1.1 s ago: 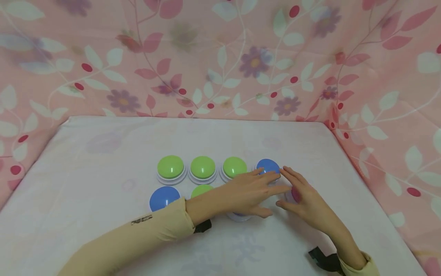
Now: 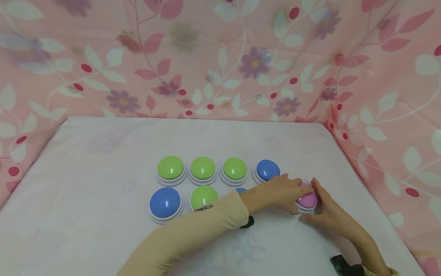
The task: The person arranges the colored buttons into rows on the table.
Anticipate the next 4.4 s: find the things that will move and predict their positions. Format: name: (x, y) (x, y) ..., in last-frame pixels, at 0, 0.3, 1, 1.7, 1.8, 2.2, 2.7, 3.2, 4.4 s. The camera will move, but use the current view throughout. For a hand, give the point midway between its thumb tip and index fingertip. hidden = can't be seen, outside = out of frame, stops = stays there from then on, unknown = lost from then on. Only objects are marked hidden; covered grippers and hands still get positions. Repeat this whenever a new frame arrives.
pink dome button with white base: (305, 198) (304, 198) (305, 198) (305, 197) (304, 198) (297, 199) (286, 203) (276, 206) (275, 204)
left hand: (306, 204) (305, 201) (305, 201) (305, 201) (305, 201) (298, 203) (284, 207) (274, 210) (274, 208)
right hand: (308, 197) (305, 197) (304, 197) (304, 196) (304, 197) (296, 198) (284, 203) (275, 207) (275, 205)

